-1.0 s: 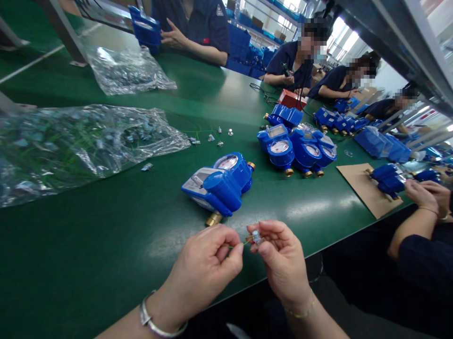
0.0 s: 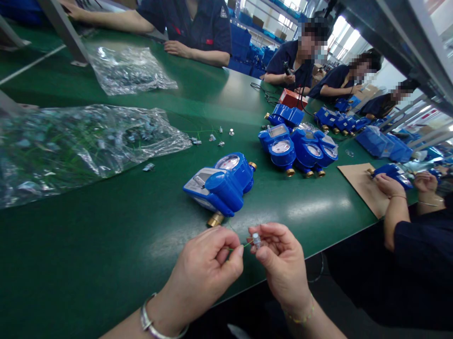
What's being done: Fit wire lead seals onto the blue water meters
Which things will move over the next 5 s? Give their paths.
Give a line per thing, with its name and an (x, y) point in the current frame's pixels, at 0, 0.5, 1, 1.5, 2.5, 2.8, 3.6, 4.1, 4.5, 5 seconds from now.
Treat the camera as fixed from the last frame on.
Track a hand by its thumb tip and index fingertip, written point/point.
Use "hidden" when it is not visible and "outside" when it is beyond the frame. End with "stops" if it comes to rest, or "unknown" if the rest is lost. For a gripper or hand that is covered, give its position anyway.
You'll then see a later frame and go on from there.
small seal with green wire: (256, 239) (251, 243) (245, 247) (244, 241) (239, 245) (239, 248) (235, 239) (235, 243) (229, 248) (228, 244)
left hand: (236, 248)/(235, 258) (237, 247)/(238, 247) (246, 253)/(247, 252) (243, 244)/(245, 242) (235, 247)/(242, 250) (234, 248)/(240, 253) (231, 240)/(236, 247) (231, 243)/(234, 250) (227, 241)/(224, 265) (229, 236)/(226, 257)
right hand: (258, 256)/(264, 230) (250, 260)/(260, 231) (242, 271)/(265, 231) (246, 257)/(244, 240) (243, 248)/(238, 261) (241, 249)/(234, 267) (239, 246)/(230, 267) (236, 239)/(239, 256) (234, 255)/(228, 263) (232, 250)/(225, 257)

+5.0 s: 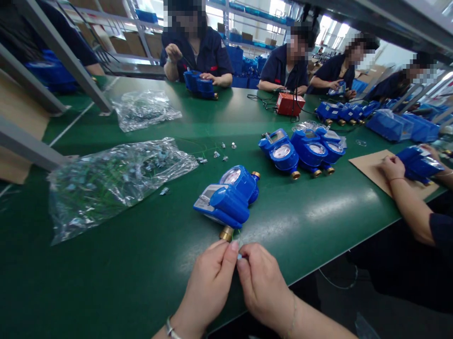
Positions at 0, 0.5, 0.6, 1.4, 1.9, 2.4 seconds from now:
small seal with green wire: (239, 255) (238, 251) (238, 250) (238, 247) (236, 243) (236, 239)
left hand: (238, 247)/(239, 268) (237, 239)/(240, 259) (237, 237)/(241, 257) (236, 238)/(238, 252) (235, 233)/(238, 248) (236, 229)/(240, 242)
right hand: (242, 261)/(239, 268) (244, 259)/(237, 257) (242, 258)/(238, 256) (240, 243)/(241, 260) (240, 240)/(231, 256) (240, 240)/(239, 254)

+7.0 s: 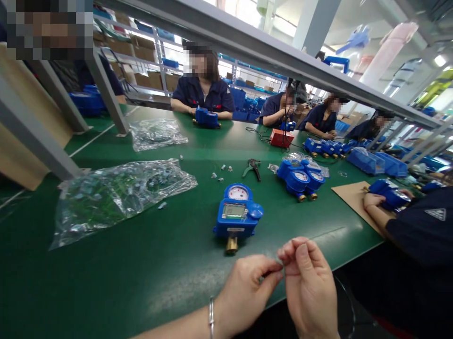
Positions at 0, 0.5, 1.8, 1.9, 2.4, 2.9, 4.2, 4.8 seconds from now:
small seal with green wire: (282, 263) hidden hidden hidden hidden (268, 251) (260, 258) (258, 261)
left hand: (279, 274)/(284, 274) (239, 244)/(220, 219) (230, 251)/(224, 235) (237, 254)/(235, 242) (234, 260)/(236, 256) (247, 266)/(253, 266) (250, 260)/(248, 271) (251, 263)/(250, 273)
right hand: (300, 250)/(293, 248) (284, 238)/(280, 232) (256, 238)/(251, 232) (256, 238)/(252, 236) (261, 251)/(256, 242) (269, 257)/(272, 245) (262, 269)/(267, 252) (257, 272)/(263, 254)

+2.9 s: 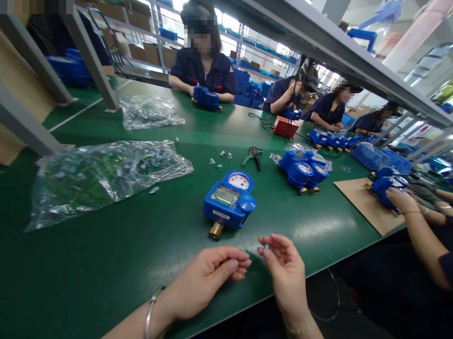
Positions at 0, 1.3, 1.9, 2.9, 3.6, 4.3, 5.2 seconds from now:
small seal with green wire: (265, 247) (256, 254) (254, 256) (244, 254) stops
left hand: (242, 263)/(249, 262) (245, 255)/(243, 266) (246, 258)/(245, 269) (245, 248)/(246, 255) (243, 250)/(247, 263) (241, 251)/(244, 266) (239, 249)/(241, 246)
right hand: (267, 252)/(270, 240) (258, 266)/(264, 247) (253, 268)/(261, 249) (245, 264)/(247, 255) (248, 262)/(242, 265) (247, 258)/(239, 267) (249, 253)/(248, 270)

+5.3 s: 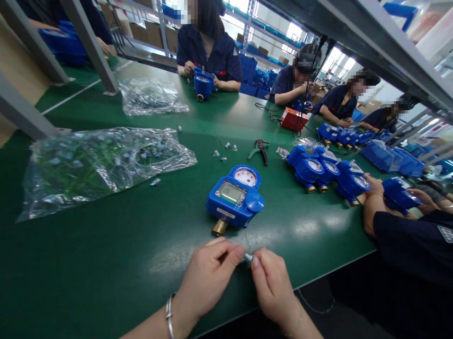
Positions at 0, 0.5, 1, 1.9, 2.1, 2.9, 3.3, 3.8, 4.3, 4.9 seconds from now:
blue water meter: (235, 198) (235, 198) (235, 198) (235, 198) (236, 200) (222, 192) (212, 191) stops
small seal with green wire: (248, 257) (246, 259) (243, 260) (243, 256) (239, 254) (225, 245) (218, 240) (219, 240) (221, 242) (217, 241)
left hand: (245, 251)/(242, 262) (246, 250)/(244, 270) (243, 245)/(245, 264) (244, 240)/(242, 261) (243, 239)/(242, 260) (228, 228)/(227, 245) (218, 230)/(219, 245) (217, 231)/(217, 250) (222, 236)/(222, 249) (218, 229)/(214, 247)
right hand: (254, 263)/(251, 277) (248, 264)/(242, 276) (248, 258)/(242, 273) (247, 261)/(243, 259) (245, 253)/(244, 267) (229, 243)/(232, 246) (222, 244)/(224, 253) (228, 232)/(221, 242) (220, 230)/(220, 236) (222, 250)/(218, 238)

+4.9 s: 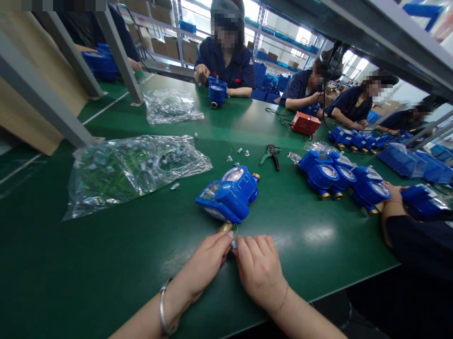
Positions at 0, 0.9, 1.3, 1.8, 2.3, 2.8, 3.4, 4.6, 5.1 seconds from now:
small seal with green wire: (234, 244) (235, 237) (237, 235) (239, 231) hidden hidden hidden hidden hidden
left hand: (235, 232)/(232, 250) (237, 227)/(240, 241) (239, 228)/(242, 239) (238, 226)/(239, 241) (238, 227)/(239, 240) (237, 227)/(240, 236) (233, 228)/(239, 237) (237, 223)/(238, 250) (235, 224)/(235, 240)
right hand: (239, 253)/(235, 242) (238, 236)/(239, 250) (241, 244)/(242, 248) (241, 233)/(242, 246) (241, 241)/(240, 247) (241, 241)/(239, 249) (238, 234)/(238, 248) (242, 238)/(238, 234) (238, 239)/(237, 236)

